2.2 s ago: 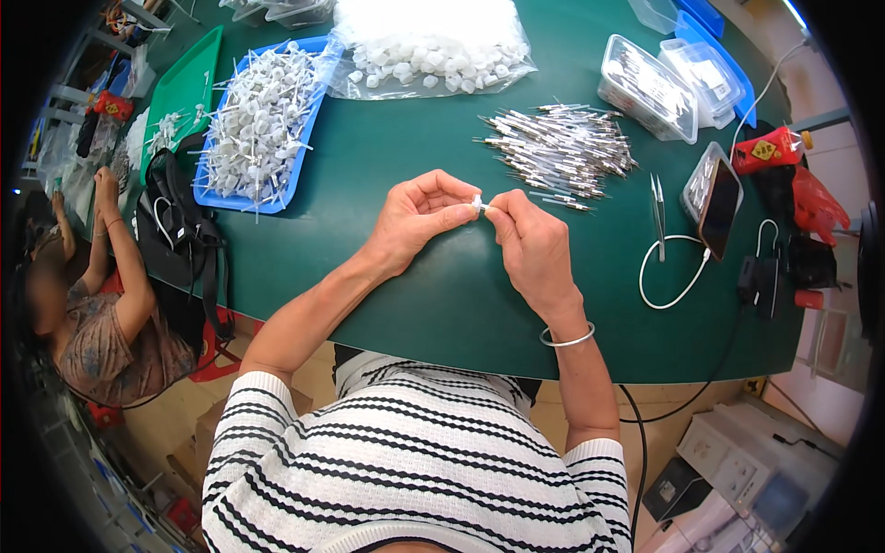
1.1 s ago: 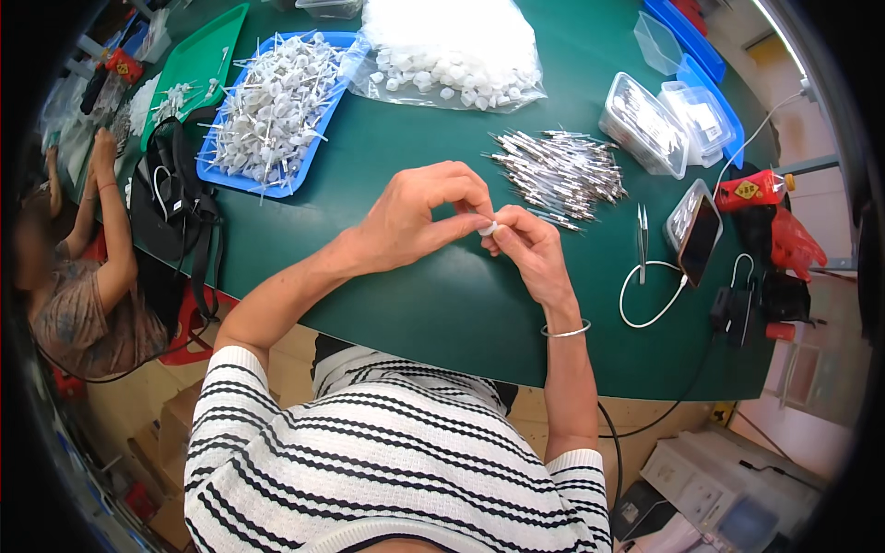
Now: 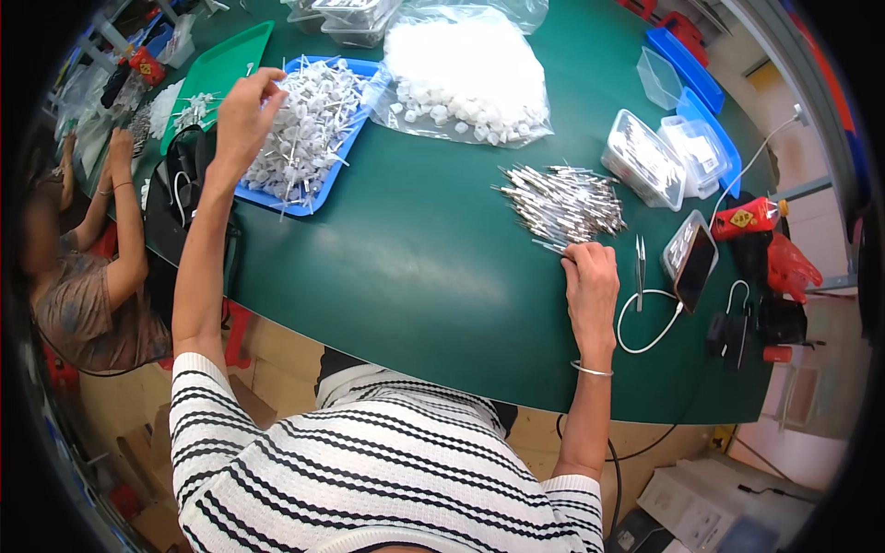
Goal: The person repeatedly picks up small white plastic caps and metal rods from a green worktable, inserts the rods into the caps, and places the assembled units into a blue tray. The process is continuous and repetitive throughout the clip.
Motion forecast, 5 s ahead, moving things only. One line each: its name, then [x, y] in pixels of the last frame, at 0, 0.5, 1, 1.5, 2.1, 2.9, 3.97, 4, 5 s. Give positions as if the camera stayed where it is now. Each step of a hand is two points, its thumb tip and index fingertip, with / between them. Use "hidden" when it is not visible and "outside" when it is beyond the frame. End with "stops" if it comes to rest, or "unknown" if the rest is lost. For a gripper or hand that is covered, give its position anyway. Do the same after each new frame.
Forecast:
white plastic cap: hidden hidden [485, 212] [495, 232] [495, 233] [498, 240] stops
thin metal rod: hidden [582, 251] [549, 229] [543, 230] [538, 234] [541, 234] [537, 240] stops
left hand: [280, 92]/[280, 73] [460, 131]/[457, 124] [485, 216]/[479, 208] [488, 229]/[497, 222] [489, 235]/[499, 221] [493, 237]/[504, 229] stops
right hand: [570, 261]/[572, 254] [581, 252]/[583, 249] [561, 230]/[555, 222] [538, 230]/[540, 224] [534, 232]/[530, 221] [536, 231]/[532, 229] [518, 237]/[523, 236] stops

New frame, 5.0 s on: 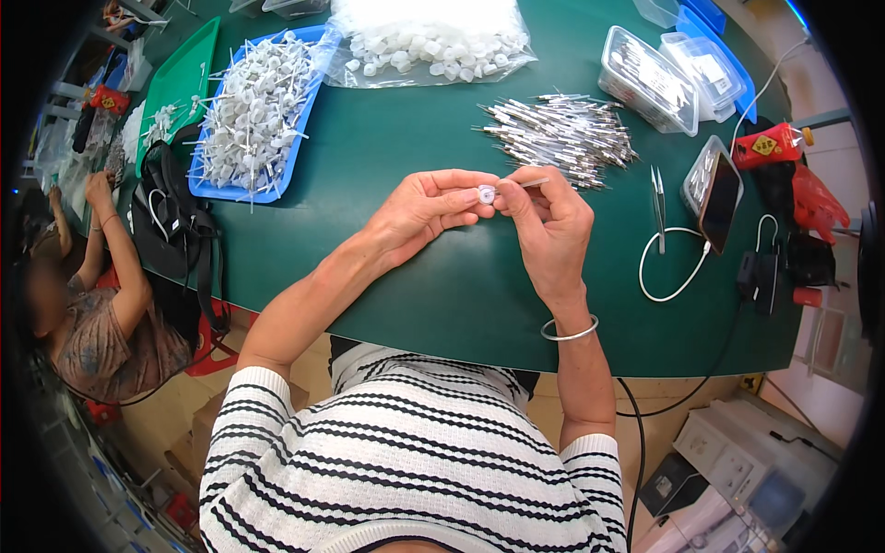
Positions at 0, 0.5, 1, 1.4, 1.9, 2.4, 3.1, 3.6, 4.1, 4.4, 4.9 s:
thin metal rod: [527, 184] [523, 186] [518, 189] [516, 192] [514, 195] [513, 196] [496, 193] [493, 197] [489, 201] [490, 197] hidden
right hand: [501, 184]/[510, 186] [500, 189]/[508, 188] [501, 191]/[512, 187] [497, 194]/[507, 190] [498, 196]/[505, 189] [498, 196]/[504, 190] [507, 200]/[505, 196] [497, 201]/[507, 204] [494, 204]/[504, 212] [491, 200]/[497, 202] [498, 203]/[489, 214]

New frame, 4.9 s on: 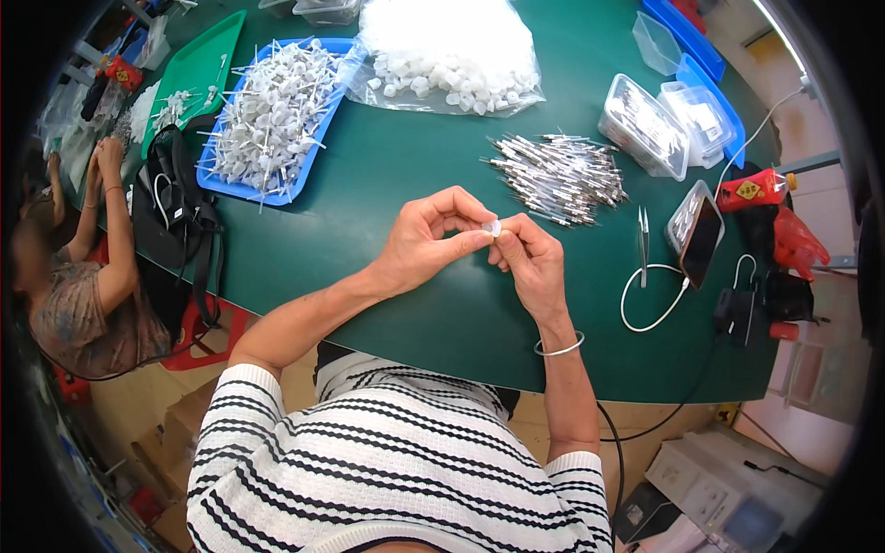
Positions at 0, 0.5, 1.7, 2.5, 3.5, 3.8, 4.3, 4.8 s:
white plastic cap: hidden hidden hidden hidden hidden hidden [457, 146] [491, 216]
left hand: [483, 240]/[489, 221] [483, 233]/[495, 225] [278, 68]/[274, 62] [287, 76]/[286, 48] [342, 72]/[344, 41] [393, 92]/[393, 87] [453, 149]/[442, 146] [483, 214]/[495, 205]
right hand: [500, 230]/[489, 240] [507, 234]/[490, 248] [569, 226]/[571, 221] [563, 219]/[568, 216] [544, 221]/[544, 200] [552, 213]/[549, 204] [552, 214]/[553, 197] [527, 210]/[531, 197]

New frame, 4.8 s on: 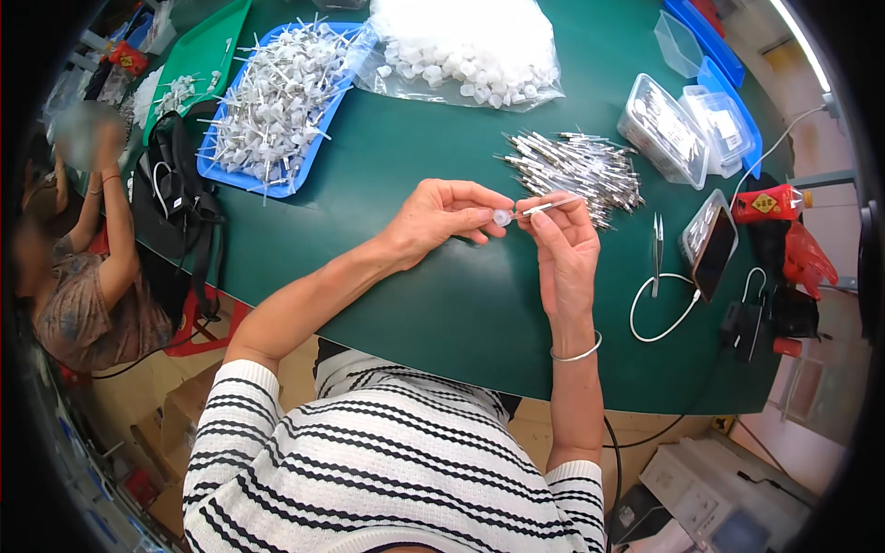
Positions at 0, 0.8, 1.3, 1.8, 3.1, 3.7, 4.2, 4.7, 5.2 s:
white plastic cap: [502, 217] [497, 210] [488, 203] [482, 212] [491, 213] stops
thin metal rod: [548, 206] [544, 210] [545, 214] [537, 217] [536, 213] [533, 215] stops
left hand: [494, 215]/[507, 205] [488, 211]/[500, 200] [479, 187]/[495, 194] [480, 189]/[490, 201] [482, 202]/[494, 199] stops
right hand: [541, 214]/[546, 199] [531, 216]/[540, 202] [531, 217]/[543, 206] [521, 218]/[532, 211] [519, 216]/[529, 211] [515, 217]/[525, 212] stops

